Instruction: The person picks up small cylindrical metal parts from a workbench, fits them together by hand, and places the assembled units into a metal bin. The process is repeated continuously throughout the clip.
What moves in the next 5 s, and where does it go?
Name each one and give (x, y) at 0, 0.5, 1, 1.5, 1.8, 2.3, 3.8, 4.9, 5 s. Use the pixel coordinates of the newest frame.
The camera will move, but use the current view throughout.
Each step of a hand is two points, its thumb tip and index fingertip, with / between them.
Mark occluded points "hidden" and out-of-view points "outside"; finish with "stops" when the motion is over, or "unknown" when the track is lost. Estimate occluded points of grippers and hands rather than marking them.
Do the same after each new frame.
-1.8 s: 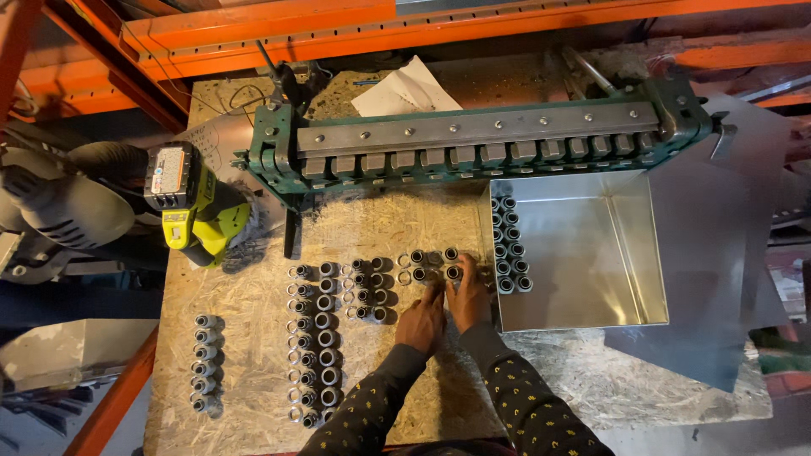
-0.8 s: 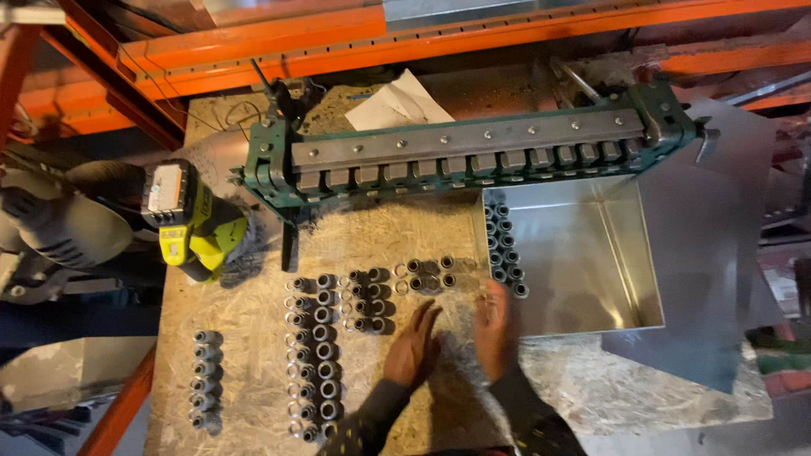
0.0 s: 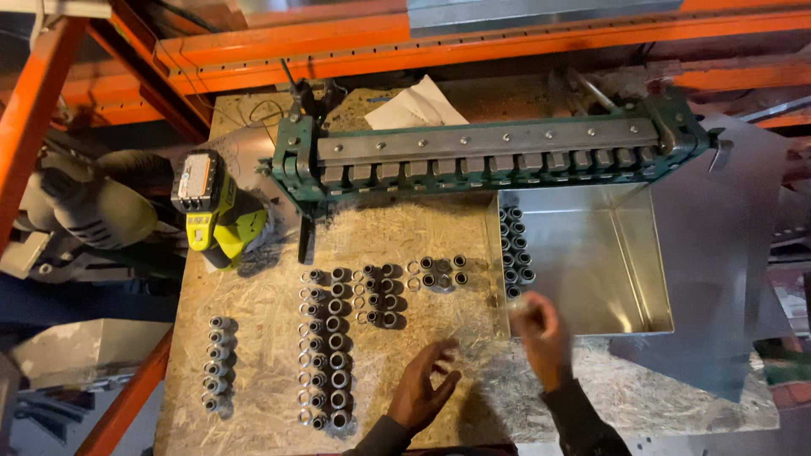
gray cylindrical metal fitting: (530, 313) (446, 365) (428, 368) (428, 371) (422, 374) (432, 371) (445, 319) (430, 300) (430, 299)
thin metal locknut ring: hidden (436, 368) (418, 370) (417, 374) (405, 381) (418, 375) (423, 316) (412, 300) (412, 299)
left hand: (456, 371)/(459, 347) (440, 380)/(439, 360) (419, 385)/(413, 361) (405, 379)/(406, 353) (402, 372)/(407, 347) (414, 373)/(412, 348) (421, 326)/(422, 311) (422, 334)/(418, 301) (420, 333)/(418, 300)
right hand: (514, 314)/(523, 298) (444, 377)/(442, 354) (429, 378)/(428, 353) (427, 383)/(426, 359) (424, 387)/(425, 363) (428, 381)/(428, 360) (445, 333)/(444, 307) (427, 310)/(436, 291) (426, 310)/(437, 291)

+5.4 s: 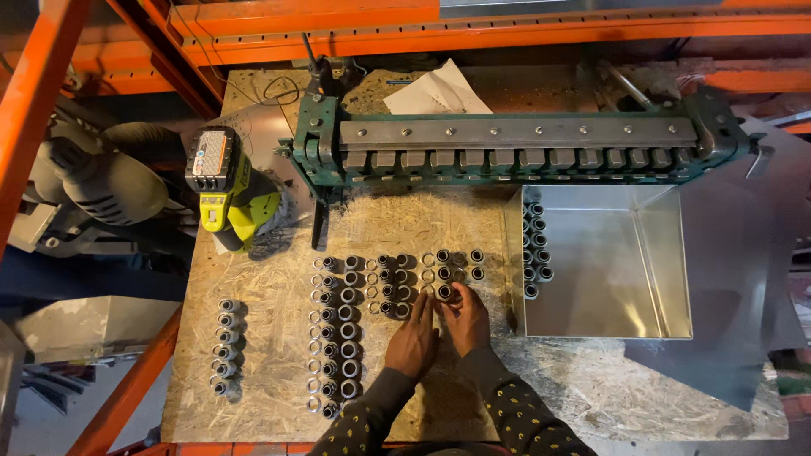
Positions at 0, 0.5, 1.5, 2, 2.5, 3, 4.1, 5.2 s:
gray cylindrical metal fitting: (531, 291) (531, 291) (462, 364) (449, 360) (450, 358) (458, 356) (466, 357) (486, 312)
thin metal locknut ring: hidden hidden (453, 365) (437, 362) (441, 360) (448, 356) (453, 359) (463, 312)
left hand: (434, 329)/(430, 296) (438, 354)/(442, 322) (457, 379)/(458, 359) (437, 377)/(440, 357) (427, 361)/(428, 342) (435, 349)/(438, 337) (448, 353)/(449, 346) (462, 342)/(463, 318)
right hand: (442, 305)/(452, 284) (534, 300)/(538, 286) (460, 372)/(460, 351) (448, 374)/(449, 351) (449, 371)/(449, 350) (456, 365)/(456, 347) (466, 363)/(463, 349) (478, 319)/(490, 300)

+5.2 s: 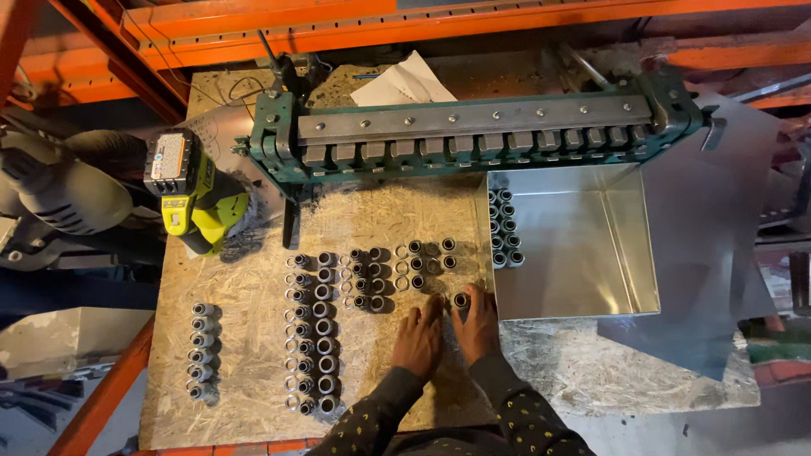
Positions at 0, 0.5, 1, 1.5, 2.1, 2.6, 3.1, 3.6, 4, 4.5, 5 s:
gray cylindrical metal fitting: (461, 300) (456, 284) stops
gray cylindrical metal fitting: (516, 257) (516, 257) (516, 257) (516, 257) (516, 257) (535, 265) (440, 363) (417, 366) (406, 376) (405, 382) (416, 371)
thin metal locknut ring: (438, 301) (436, 287) stops
thin metal locknut ring: hidden hidden hidden hidden hidden hidden (432, 365) (406, 367) (399, 377) (393, 385) (404, 375)
left hand: (438, 332)/(439, 307) (442, 324)/(444, 290) (439, 323)/(443, 289) (437, 323)/(441, 291) (436, 353)/(444, 327) (435, 354)/(442, 340) (438, 378)/(438, 355) (393, 372)/(394, 349) (382, 378)/(382, 341) (386, 383)/(379, 350) (395, 383)/(395, 364)
right hand: (453, 308)/(464, 288) (453, 292)/(464, 266) (449, 289)/(462, 264) (447, 288)/(463, 263) (522, 275)/(530, 254) (521, 268)/(539, 254) (441, 368)/(437, 347) (418, 376)/(417, 351) (406, 385)/(406, 361) (405, 388)/(405, 365) (417, 380)/(415, 356)

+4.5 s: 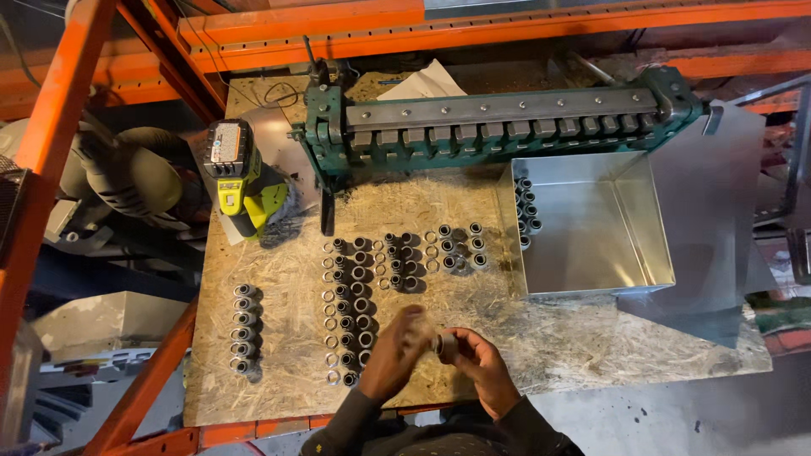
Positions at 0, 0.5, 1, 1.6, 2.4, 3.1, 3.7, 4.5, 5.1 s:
gray cylindrical metal fitting: (446, 345) (456, 334) (463, 333) (462, 330) (459, 328) (457, 298) (452, 281) stops
thin metal locknut ring: (437, 345) (447, 336) (454, 332) (450, 331) (447, 326) (431, 301) (434, 282) stops
left hand: (434, 338)/(424, 311) (441, 340)/(439, 324) (464, 342)/(463, 319) (456, 345)/(461, 320) (451, 328)/(447, 328) (429, 329)/(432, 302) (433, 316)/(440, 287) (427, 315)/(439, 286) (444, 339)/(448, 326)
right hand: (448, 348)/(443, 331) (458, 341)/(451, 324) (466, 339)/(461, 324) (466, 334)/(456, 320) (463, 333)/(456, 320) (451, 309)/(460, 284) (448, 292)/(457, 276) (447, 291)/(456, 273) (530, 255)/(535, 240)

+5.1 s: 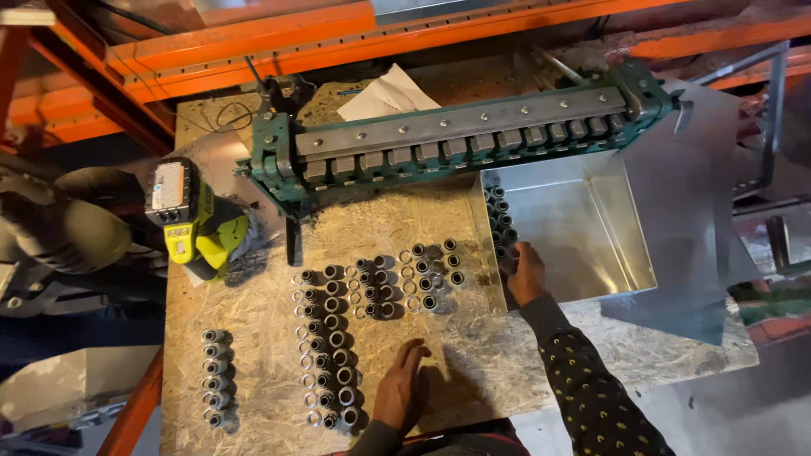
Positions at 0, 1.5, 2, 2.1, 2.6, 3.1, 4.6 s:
gray cylindrical metal fitting: (511, 252) (454, 368) (460, 362) (458, 366) (459, 363) (468, 351) (462, 298)
thin metal locknut ring: hidden (443, 370) (451, 365) (450, 368) (450, 365) (434, 365) (443, 303)
left hand: (425, 371)/(428, 355) (434, 362)/(437, 360) (458, 377)/(448, 353) (447, 366)/(444, 351) (453, 374)/(451, 356) (441, 369)/(436, 361) (457, 335)/(453, 306)
right hand: (510, 264)/(514, 248) (456, 376)/(454, 359) (463, 366)/(459, 353) (461, 369)/(457, 354) (463, 366)/(457, 353) (463, 359)/(468, 341) (458, 308)/(469, 290)

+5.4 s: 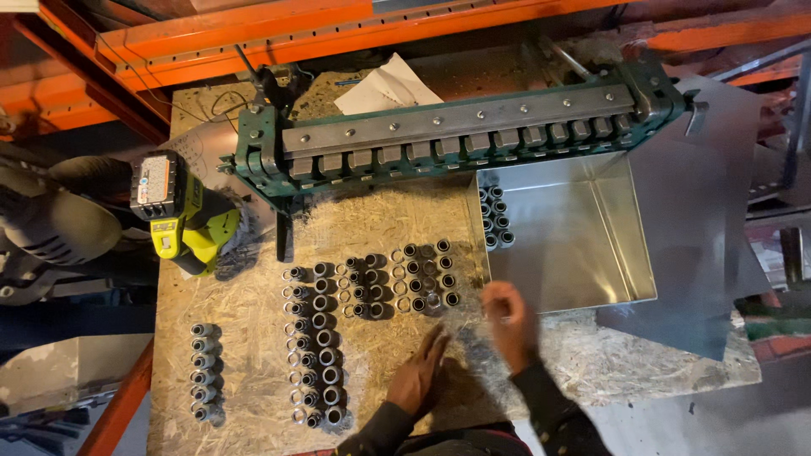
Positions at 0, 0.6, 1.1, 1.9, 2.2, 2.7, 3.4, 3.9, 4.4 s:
gray cylindrical metal fitting: (507, 238) (514, 239) (449, 362) (400, 400) (406, 402) (415, 408) (422, 409) (428, 394) (430, 369)
thin metal locknut ring: hidden hidden (441, 364) (393, 396) (397, 397) (406, 405) (414, 404) (416, 389) (416, 365)
left hand: (442, 362)/(446, 331) (437, 384)/(446, 373) (444, 377)/(438, 351) (395, 415)/(392, 390) (396, 420)/(391, 385) (393, 422)/(399, 387) (410, 413)/(412, 394) (420, 402)/(422, 381) (417, 354)/(415, 372)
right hand: (483, 295)/(484, 288) (506, 240)/(521, 228) (457, 353)/(450, 352) (405, 394)/(403, 384) (409, 399)/(409, 383) (416, 413)/(417, 394) (421, 412)/(422, 394) (426, 397)/(427, 378) (428, 380)/(428, 361)

